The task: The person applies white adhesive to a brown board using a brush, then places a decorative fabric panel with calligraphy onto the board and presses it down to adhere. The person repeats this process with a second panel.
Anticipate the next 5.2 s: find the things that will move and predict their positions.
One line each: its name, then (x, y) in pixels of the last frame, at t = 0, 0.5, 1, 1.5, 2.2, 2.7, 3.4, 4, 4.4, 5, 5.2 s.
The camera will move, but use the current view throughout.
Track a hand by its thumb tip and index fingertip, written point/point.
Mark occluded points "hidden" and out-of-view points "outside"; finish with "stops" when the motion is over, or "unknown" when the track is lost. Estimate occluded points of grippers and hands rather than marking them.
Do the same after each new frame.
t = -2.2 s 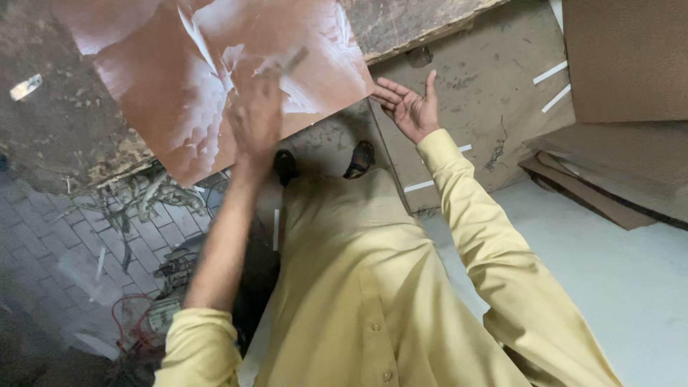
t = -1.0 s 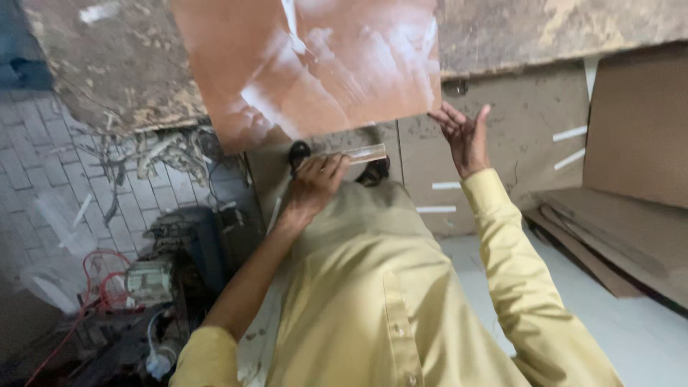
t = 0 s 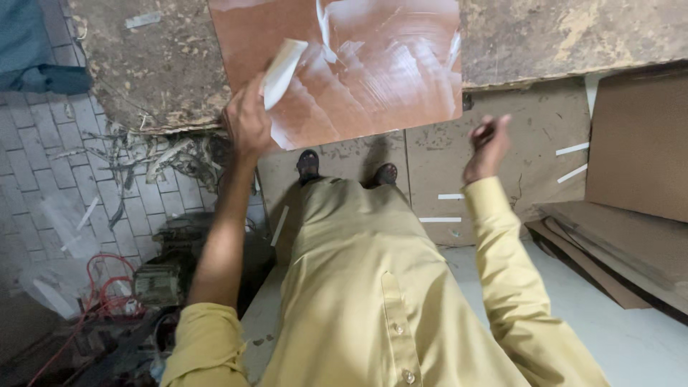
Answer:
brown board: (342, 59) (325, 40) (315, 44) (239, 19) (311, 29) (324, 30) (325, 24) (308, 38) (304, 54) (306, 71) (305, 75)
flat glue spreader: (277, 77) (155, 55) (171, 1) (201, 149) (389, 50) (368, 39) (405, 107) (354, 114) (362, 148) (207, 23) (294, 172)
left hand: (257, 91)/(260, 71) (150, 55)/(152, 35) (167, 11)/outside (196, 167)/(198, 147) (371, 77)/(372, 54) (387, 43)/(385, 20) (417, 111)/(418, 95) (364, 115)/(365, 99) (345, 151)/(347, 135) (199, 45)/(187, 29) (284, 168)/(284, 152)
right hand: (514, 111)/(486, 116) (308, 148)/(324, 129) (320, 165)/(338, 142) (412, 135)/(414, 105) (523, 87)/(481, 92) (534, 89)/(475, 87) (544, 94)/(473, 93) (513, 115)/(467, 105) (501, 123)/(466, 106) (493, 121)/(468, 107) (493, 117)/(468, 105)

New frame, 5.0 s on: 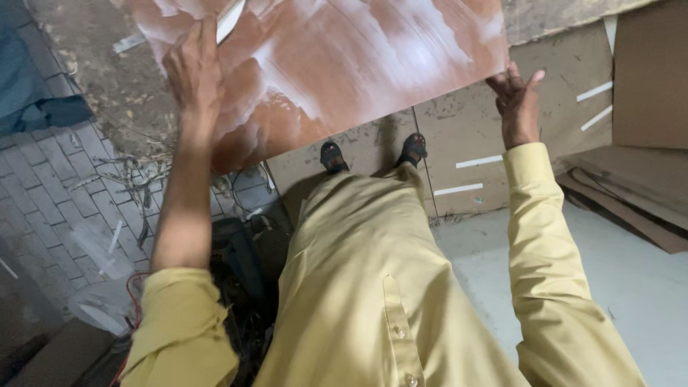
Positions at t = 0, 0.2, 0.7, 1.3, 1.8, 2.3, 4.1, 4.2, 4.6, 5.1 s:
brown board: (328, 54) (326, 58) (337, 56) (340, 60) (328, 51) (326, 35) outside outside (310, 9) (324, 19)
flat glue spreader: (226, 22) (338, 164) (307, 157) (270, 156) hidden hidden hidden hidden hidden hidden
left hand: (221, 48)/(206, 32) (326, 161)/(323, 145) (290, 158)/(284, 144) (260, 167)/(262, 153) unknown

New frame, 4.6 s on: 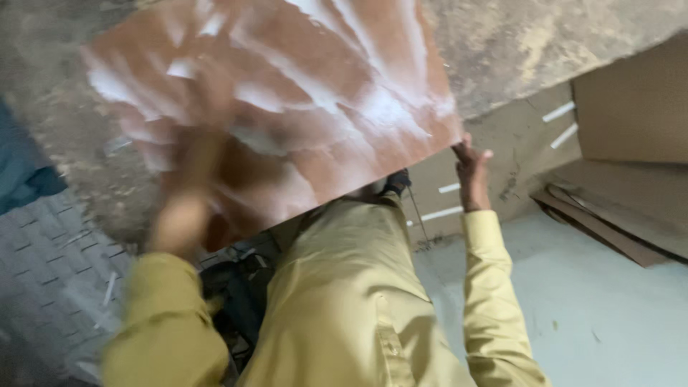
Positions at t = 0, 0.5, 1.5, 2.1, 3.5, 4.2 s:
brown board: (277, 97) (288, 100) (299, 108) (283, 90) (296, 103) (358, 86)
flat glue spreader: hidden hidden (260, 247) (243, 178) outside hidden
right hand: (492, 153)/(461, 136) (488, 151)/(468, 133) (492, 147)/(471, 129) (497, 134)/(465, 126) (506, 127)/(471, 123) (559, 116)/(536, 117)

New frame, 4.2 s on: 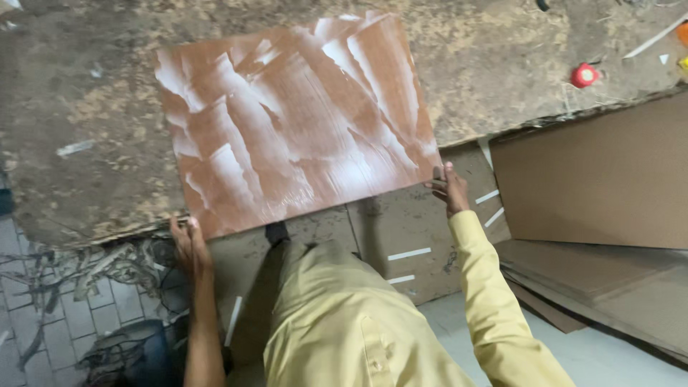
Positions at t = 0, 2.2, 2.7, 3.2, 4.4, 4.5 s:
brown board: (299, 124) (295, 108) stops
cream floral calligraphy fabric panel: hidden outside outside outside (503, 226) (457, 235)
folded gray and white fabric panel: hidden outside outside (590, 14) stops
left hand: (190, 222)/(168, 217) outside outside outside (542, 248)/(540, 232) (529, 249)/(527, 233)
right hand: (449, 163)/(438, 167) outside outside outside (509, 228)/(511, 197) (472, 244)/(475, 204)

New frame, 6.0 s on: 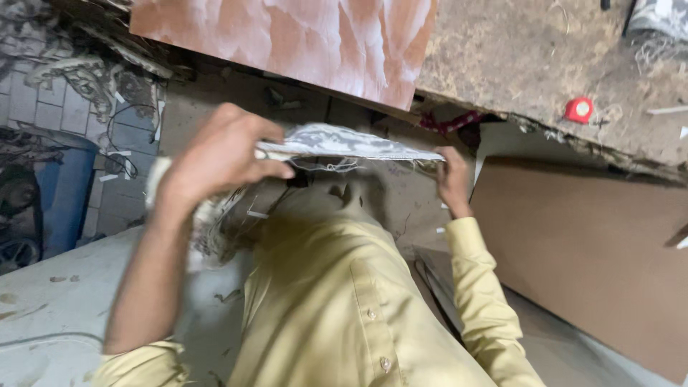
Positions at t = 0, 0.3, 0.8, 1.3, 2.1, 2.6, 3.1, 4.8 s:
cream floral calligraphy fabric panel: (317, 151) (346, 146) (286, 90) (267, 87) outside outside outside (293, 6)
left hand: (288, 174)/(282, 134) (190, 113)/(171, 93) (108, 38)/(110, 28) (82, 22)/(92, 12) outside outside outside outside
right hand: (440, 162)/(435, 152) (493, 121)/(495, 109) (465, 109)/(471, 99) (455, 115)/(459, 107) outside outside outside unknown

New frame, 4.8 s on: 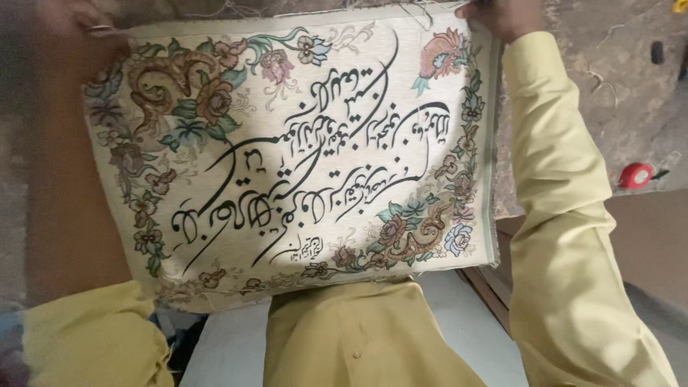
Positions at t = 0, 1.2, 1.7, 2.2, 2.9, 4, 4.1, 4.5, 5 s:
cream floral calligraphy fabric panel: (301, 153) (316, 152) (304, 151) (303, 161) (294, 163) (312, 174) (309, 179) (295, 188) (318, 184)

